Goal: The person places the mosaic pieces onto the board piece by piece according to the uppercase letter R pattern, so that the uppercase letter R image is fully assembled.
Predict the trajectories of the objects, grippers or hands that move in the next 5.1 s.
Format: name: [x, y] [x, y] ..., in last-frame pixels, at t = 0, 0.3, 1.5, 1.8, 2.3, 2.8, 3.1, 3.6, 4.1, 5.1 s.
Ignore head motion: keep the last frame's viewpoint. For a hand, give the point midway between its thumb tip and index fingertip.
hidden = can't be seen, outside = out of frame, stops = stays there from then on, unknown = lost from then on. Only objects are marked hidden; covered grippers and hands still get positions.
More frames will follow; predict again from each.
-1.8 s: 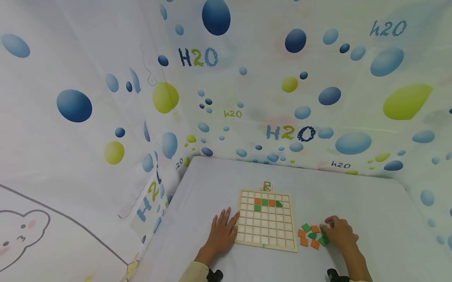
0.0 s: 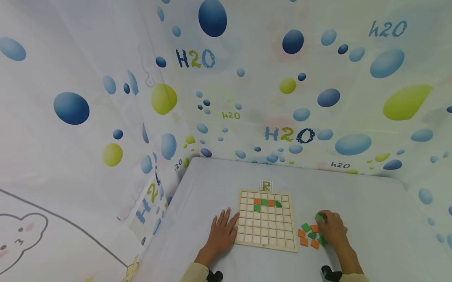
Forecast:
green square tile: [319, 217] [311, 215] [284, 209] [280, 210] stops
right hand: [313, 217] [305, 215] [276, 208] [273, 210] [272, 212] [273, 211] [272, 211] [273, 211] [279, 212] [339, 226]

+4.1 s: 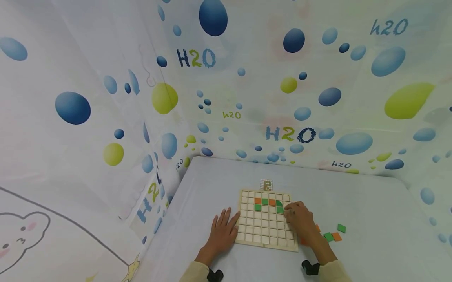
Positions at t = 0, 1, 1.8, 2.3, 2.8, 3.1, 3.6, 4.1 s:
green square tile: [342, 228] [346, 228] [336, 222] [328, 217] [310, 211] [295, 210] [275, 209] [262, 213]
right hand: [280, 211] [340, 226] [332, 222] [323, 217] [305, 212] [290, 210] [270, 209] [256, 213]

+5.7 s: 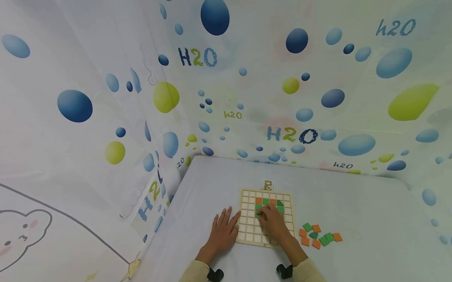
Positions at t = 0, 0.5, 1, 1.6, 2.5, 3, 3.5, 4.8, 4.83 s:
orange square tile: [316, 228] [316, 228] [316, 228] [316, 229] [319, 222] [319, 220] [312, 216] [282, 213] [281, 213]
right hand: [252, 217] [274, 216] [311, 226] [310, 229] [314, 222] [313, 221] [306, 217] [275, 212] [274, 212]

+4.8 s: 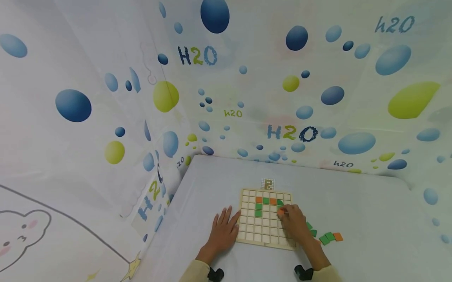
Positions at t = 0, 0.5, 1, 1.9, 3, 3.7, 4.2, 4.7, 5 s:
orange square tile: [281, 212] [270, 214] [267, 214] stops
green square tile: [309, 226] [309, 226] [309, 226] [309, 226] [309, 225] [312, 221] [311, 217] [307, 215] [303, 214]
right hand: [275, 211] [263, 213] [261, 216] [260, 217] [303, 224] [306, 222] [306, 218] [301, 215] [298, 214]

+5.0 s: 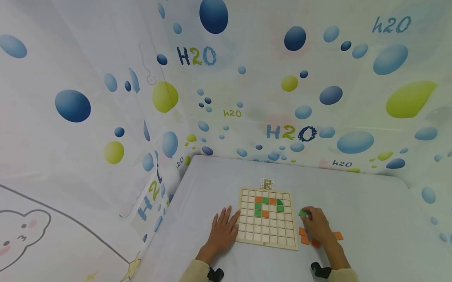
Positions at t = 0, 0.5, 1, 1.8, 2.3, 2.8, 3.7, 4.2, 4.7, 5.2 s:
green square tile: [302, 214] [294, 210] [279, 211] [273, 215] stops
orange square tile: [338, 236] [338, 236] [338, 236] [338, 236] [338, 236] [338, 236] [338, 236] [338, 234] [338, 230] [332, 226]
right hand: [297, 214] [287, 208] [273, 211] [267, 217] [267, 217] [278, 218] [331, 233] [333, 232] [333, 229] [327, 225]

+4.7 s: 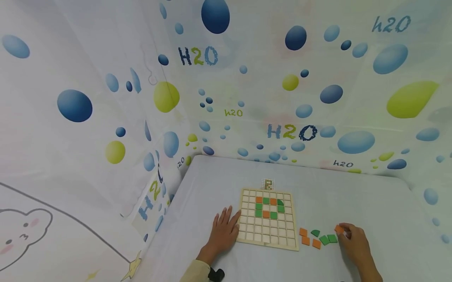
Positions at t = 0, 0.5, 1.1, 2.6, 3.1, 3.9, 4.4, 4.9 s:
green quarter-circle tile: [316, 233] [316, 233] [316, 233] [316, 228] [316, 227] [316, 225] [308, 220] [296, 217]
right hand: [334, 229] [328, 224] [317, 227] [309, 226] [308, 227] [308, 225] [300, 221] [288, 217]

